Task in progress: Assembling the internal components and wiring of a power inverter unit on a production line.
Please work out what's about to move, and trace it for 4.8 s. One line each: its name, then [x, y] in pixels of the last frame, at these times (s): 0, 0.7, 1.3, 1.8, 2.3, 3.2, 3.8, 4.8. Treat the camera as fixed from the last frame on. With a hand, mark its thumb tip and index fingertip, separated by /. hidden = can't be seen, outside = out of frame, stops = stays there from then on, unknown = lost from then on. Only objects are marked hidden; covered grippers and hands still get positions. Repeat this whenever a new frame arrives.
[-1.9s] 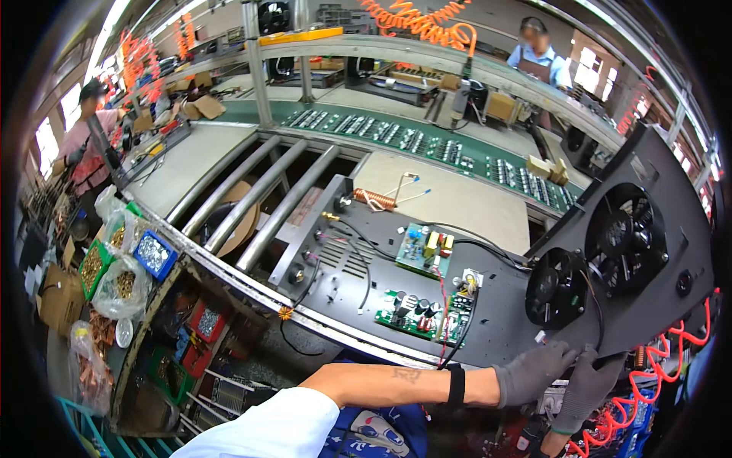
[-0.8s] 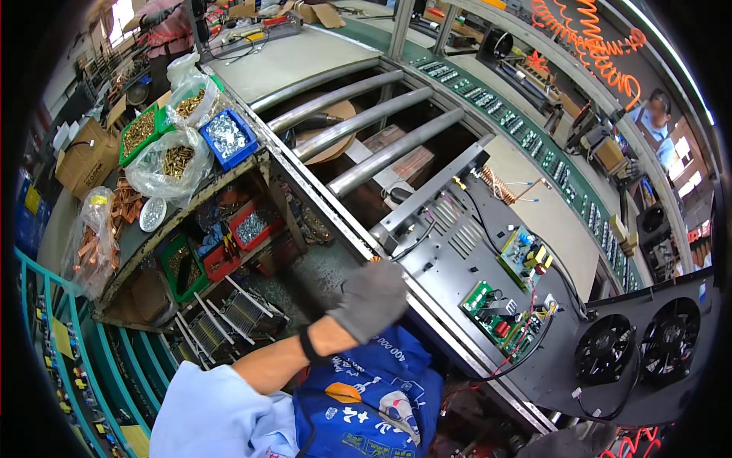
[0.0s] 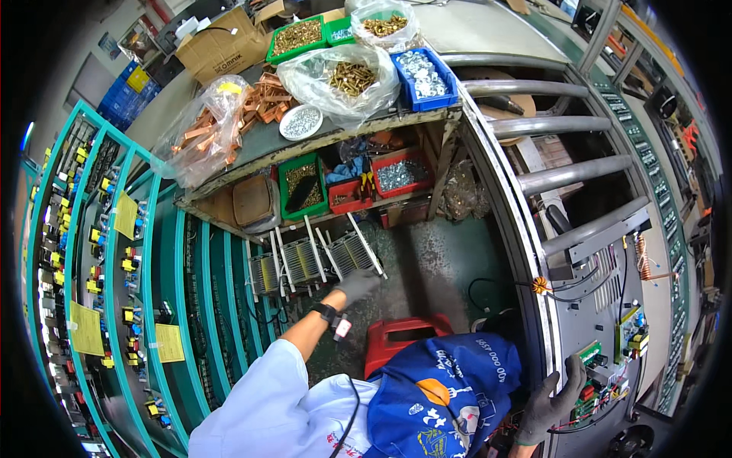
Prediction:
green circuit board module with heatsink and metal posts: [349, 253] [352, 252] [359, 260] [391, 277] [369, 258] [670, 344] [651, 346] [652, 359]
left hand: [378, 279]/[377, 284] [363, 279]/[357, 278] [367, 276]/[356, 271] [379, 268]/[375, 262] [301, 223]/[296, 204] [691, 246]/[679, 255] [673, 261]/[662, 268] [685, 281]/[675, 286]
right hand: [560, 376]/[576, 358] [561, 403]/[576, 384] [549, 425]/[565, 410] [544, 413]/[560, 399] [445, 271]/[423, 267] unknown

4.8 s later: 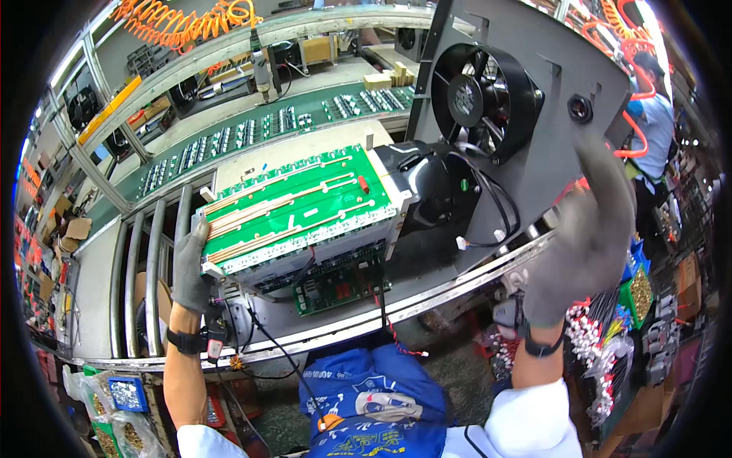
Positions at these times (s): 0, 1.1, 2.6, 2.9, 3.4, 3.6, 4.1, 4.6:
green circuit board module with heatsink and metal posts: [300, 218] [307, 211] [326, 219] [318, 211] [315, 209] [314, 210] [324, 194] [325, 192]
left hand: [200, 218]/[220, 213] [192, 212]/[210, 202] [286, 275]/[276, 283] [286, 277]/[278, 284] [285, 281]/[280, 289] [285, 279]/[279, 288] [287, 277]/[282, 281] [286, 289]/[277, 287]
right hand: [582, 192]/[600, 146] [482, 249]/[506, 223] [399, 242]/[407, 235] [409, 219]/[414, 212] [412, 216]/[417, 212] [411, 218]/[417, 213] [418, 219]/[423, 215] [422, 223]/[427, 219]

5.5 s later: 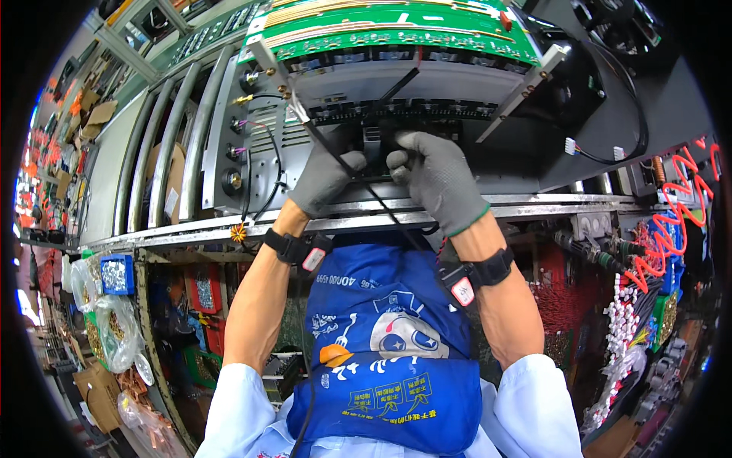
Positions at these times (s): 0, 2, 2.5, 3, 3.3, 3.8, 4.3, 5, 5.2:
left hand: [365, 154]/[372, 138] [353, 147]/[356, 139] [353, 159]/[355, 149] [357, 144]/[357, 134] [354, 145]/[353, 124] [342, 156]/[343, 129] [367, 149]/[365, 126] [359, 139]/[353, 121] [368, 138]/[371, 129]
right hand: [407, 135]/[398, 136] [421, 175]/[422, 160] [423, 170]/[429, 177] [438, 154]/[431, 164] [452, 162]/[447, 157] [430, 152]/[421, 156] [412, 128]/[403, 126] [409, 120]/[406, 119] [408, 121]/[407, 118]

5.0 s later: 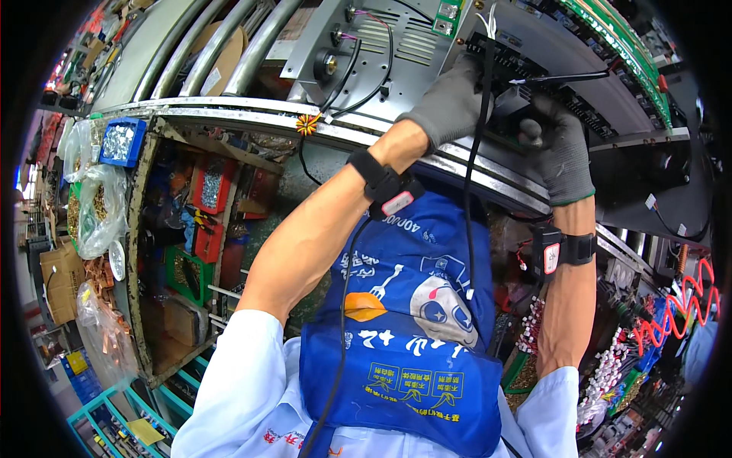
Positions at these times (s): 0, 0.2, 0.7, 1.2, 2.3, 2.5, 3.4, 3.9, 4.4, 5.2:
left hand: [488, 89]/[484, 70] [489, 93]/[491, 87] [477, 100]/[490, 87] [486, 105]/[485, 88] [463, 88]/[460, 66] [443, 103]/[455, 78] [459, 91]/[459, 84] [453, 101]/[460, 76] [474, 94]/[468, 84] [501, 101]/[500, 81]
right hand: [539, 99]/[535, 97] [536, 100]/[534, 96] [538, 130]/[540, 113] [483, 92]/[497, 116] [540, 130]/[517, 124] [519, 150]/[488, 134] [550, 213]/[542, 192] [550, 206]/[542, 191] [546, 178]/[535, 162] [543, 178]/[538, 164]

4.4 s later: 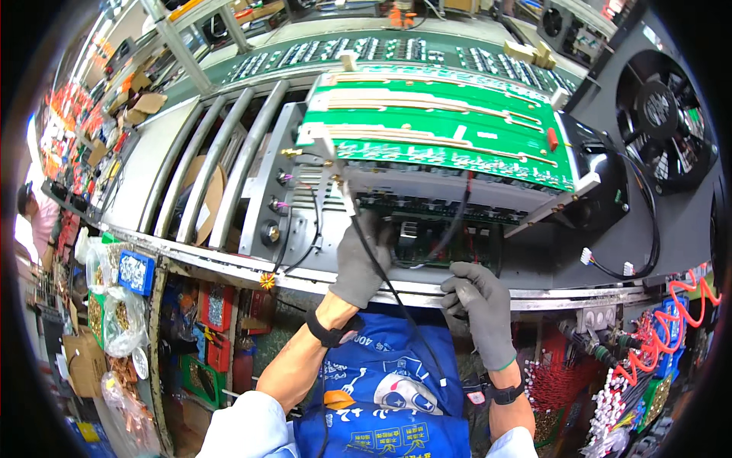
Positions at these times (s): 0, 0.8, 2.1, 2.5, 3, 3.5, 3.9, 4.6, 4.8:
left hand: [388, 226]/[383, 218] [404, 232]/[401, 213] [371, 237]/[367, 233] [368, 276]/[372, 260] [352, 230]/[349, 221] [371, 222]/[369, 213] [373, 221]/[368, 213] [342, 197]/[346, 184] [328, 191]/[330, 188]
right hand: [461, 283]/[453, 269] [460, 282]/[461, 266] [542, 307]/[541, 295] [548, 305]/[546, 293] [533, 298]/[536, 294] [496, 240]/[508, 243] [498, 243]/[508, 248] [521, 222]/[524, 214] [518, 213]/[521, 204]

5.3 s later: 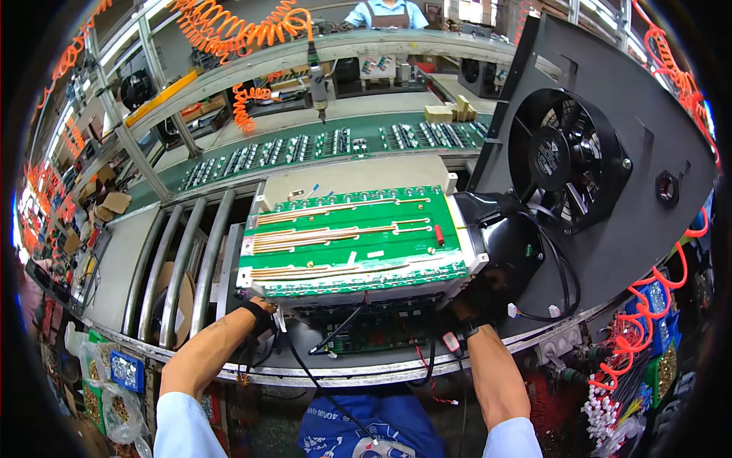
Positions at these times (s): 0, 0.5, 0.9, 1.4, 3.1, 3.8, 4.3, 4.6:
left hand: [283, 297]/[286, 292] [263, 304]/[267, 300] [268, 278]/[274, 273] [239, 262]/[243, 245] [210, 330]/[208, 326] [218, 337]/[217, 336] [333, 392]/[338, 385] [467, 428]/[473, 420]
right hand: [450, 272]/[451, 259] [448, 284]/[449, 269] [444, 305]/[446, 296] [629, 378]/[626, 374] [643, 322]/[643, 317] [640, 320]/[642, 320] [665, 311]/[666, 307] [671, 342]/[673, 334]

